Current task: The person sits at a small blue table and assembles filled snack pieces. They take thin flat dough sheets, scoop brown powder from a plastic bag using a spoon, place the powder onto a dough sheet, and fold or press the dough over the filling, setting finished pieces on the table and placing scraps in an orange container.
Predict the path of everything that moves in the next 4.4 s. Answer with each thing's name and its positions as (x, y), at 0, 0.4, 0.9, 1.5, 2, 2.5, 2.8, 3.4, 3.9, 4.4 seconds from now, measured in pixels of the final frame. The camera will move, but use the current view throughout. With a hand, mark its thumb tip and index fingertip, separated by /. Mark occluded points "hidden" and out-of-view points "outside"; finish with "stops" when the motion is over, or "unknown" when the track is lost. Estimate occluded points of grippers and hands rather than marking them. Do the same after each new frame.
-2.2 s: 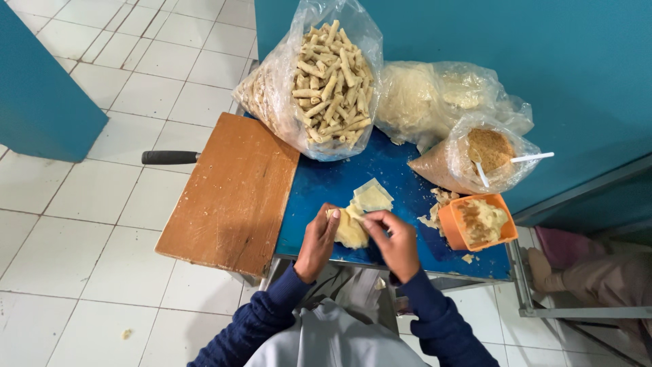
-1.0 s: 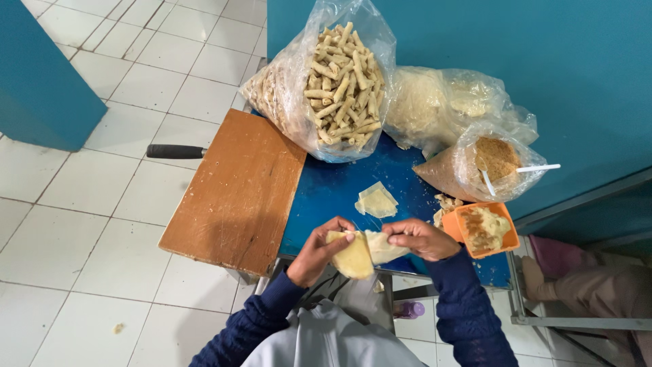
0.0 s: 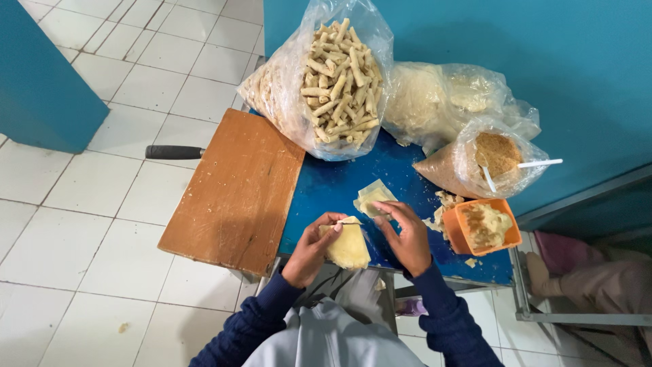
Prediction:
stack of thin dough sheets: (346, 246) (347, 253) (357, 244) (361, 234) (357, 235) (343, 231) (338, 230) (352, 232) (297, 199) (274, 200)
torn dough scrap: (349, 221) (382, 224) (404, 237) (438, 224) stops
thin dough sheet: hidden hidden hidden (368, 224) (364, 226) (406, 195) (377, 203) (377, 205) hidden hidden
thin dough sheet: hidden hidden hidden hidden hidden hidden hidden (360, 223) (378, 208) (376, 212)
left hand: (340, 226)/(348, 222) (341, 232)/(348, 223) (351, 234)/(354, 224) (361, 237)/(361, 217) (360, 233)/(357, 220) (341, 230)/(339, 219) (336, 228)/(334, 217) (354, 229)/(351, 217) (289, 198)/(287, 190) (269, 201)/(258, 182)
right hand: (374, 222)/(374, 206) (390, 216)/(380, 218) (412, 226)/(412, 224) (374, 237)/(375, 234) (373, 235)/(369, 236) (414, 203)/(412, 200) (378, 220)/(377, 217) (368, 231)/(370, 230) (401, 210)/(400, 204) (375, 232)/(375, 223)

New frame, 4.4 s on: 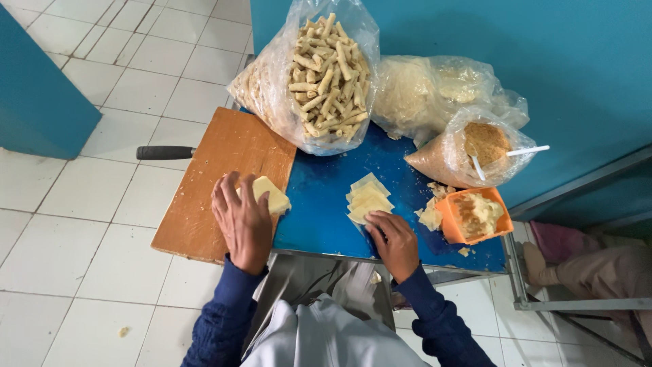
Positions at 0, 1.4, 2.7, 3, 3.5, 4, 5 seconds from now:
orange plastic container: (475, 215) (474, 215) (482, 228) (477, 220) stops
left hand: (263, 198)/(251, 180) (459, 252)/(439, 188) (439, 247)/(445, 204) (453, 245)/(439, 193) (358, 230)/(358, 197) (366, 238)/(359, 202) (369, 233)/(359, 209)
right hand: (370, 226)/(369, 216) (460, 263)/(467, 225) (450, 262)/(438, 246) (470, 256)/(455, 241) (393, 224)/(374, 199) (400, 219)/(379, 195) (398, 201)/(380, 178)

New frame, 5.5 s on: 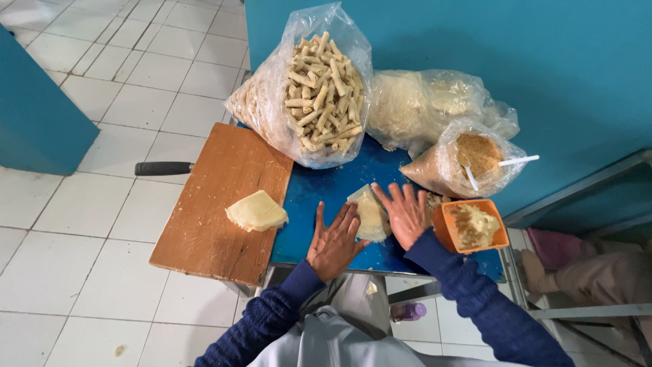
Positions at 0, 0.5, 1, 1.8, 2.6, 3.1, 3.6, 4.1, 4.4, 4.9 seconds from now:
white plastic spoon: (471, 176) (471, 176) (471, 176) (471, 176) (471, 176) (487, 178) (487, 177) (425, 201) (382, 228) (380, 230)
left hand: (367, 242)/(356, 218) (367, 242)/(355, 220) (359, 241)/(353, 212) (356, 244)/(354, 225) (354, 239)/(353, 229) (353, 238)/(344, 228) (351, 235)/(343, 224) (353, 235)/(351, 227) (350, 230)/(347, 220) (351, 229)/(348, 213)
right hand: (394, 204)/(372, 179) (390, 202)/(362, 179) (396, 216)/(371, 191) (452, 253)/(455, 225) (470, 182)/(488, 173) (500, 191)/(495, 179) (503, 192)/(498, 182) (450, 218)/(440, 207) (406, 238)/(395, 229) (409, 240)/(399, 228)

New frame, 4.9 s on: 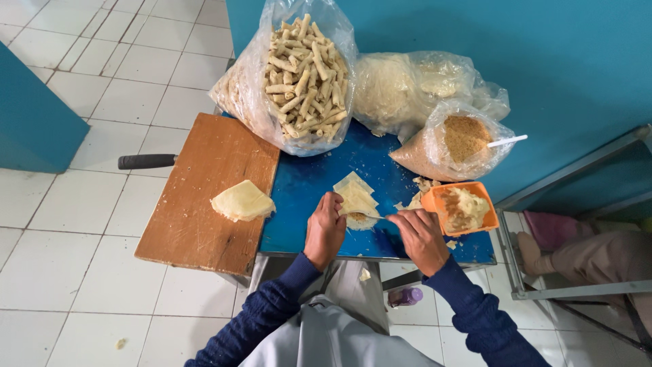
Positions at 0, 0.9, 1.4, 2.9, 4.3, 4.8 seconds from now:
white plastic spoon: (371, 216) (463, 149) (465, 158) stops
left hand: (343, 217)/(340, 200) (357, 232)/(353, 208) (359, 228)/(353, 212) (354, 219)/(352, 213) (351, 228)/(356, 210) (355, 230)/(356, 211)
right hand: (401, 226)/(390, 214) (481, 158)/(471, 146) (384, 233)/(384, 225) (362, 215)/(362, 209) (377, 204)/(356, 181) (362, 198)/(357, 194)

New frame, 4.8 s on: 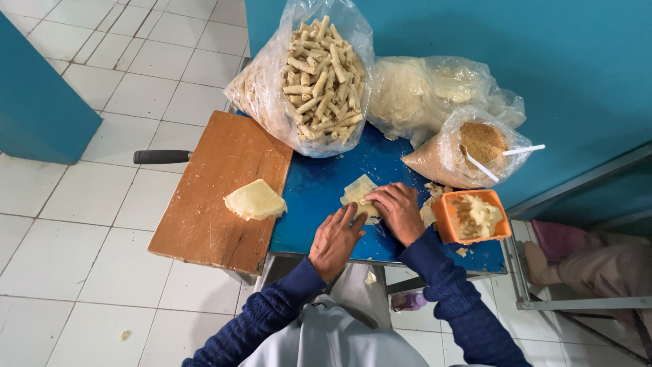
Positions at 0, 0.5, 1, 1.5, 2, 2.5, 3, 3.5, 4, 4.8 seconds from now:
thin dough sheet: (368, 207) (383, 81) (358, 64) hidden hidden hidden hidden hidden hidden hidden
white plastic spoon: (479, 164) (479, 164) (471, 159) (478, 161) (481, 170) (478, 171) (466, 175) (375, 212) stops
left hand: (363, 233)/(365, 213) (364, 234)/(368, 214) (363, 235)/(367, 216) (359, 233)/(365, 216) (353, 220)/(346, 204) (351, 216)/(343, 204) (350, 214)/(344, 200) (337, 211)/(345, 201) (347, 209)/(354, 200) (347, 210)/(350, 201)
right hand: (371, 201)/(367, 197) (410, 118)/(404, 97) (478, 147)/(482, 143) (494, 170)/(494, 167) (495, 177)/(491, 171) (493, 179)/(489, 171) (484, 187)/(479, 180) (394, 221)/(389, 215) stops

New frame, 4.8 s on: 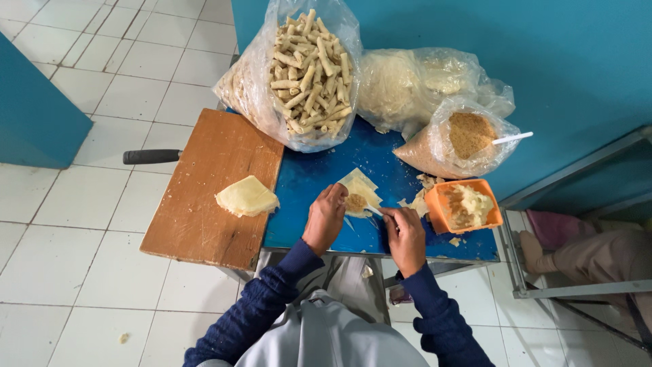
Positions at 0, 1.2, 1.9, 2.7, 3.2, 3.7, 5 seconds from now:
white plastic spoon: (369, 208) (471, 158) stops
left hand: (341, 205)/(344, 195) (351, 215)/(353, 202) (351, 218)/(352, 206) (352, 209)/(351, 200) (352, 206)/(350, 203) (352, 206)/(350, 204) (353, 200)/(353, 200)
right hand: (385, 217)/(381, 211) (453, 178)/(451, 165) (363, 210)/(365, 208) (358, 204)/(359, 200) (381, 209)/(387, 207) (379, 199)/(378, 197) (359, 205)/(364, 201)

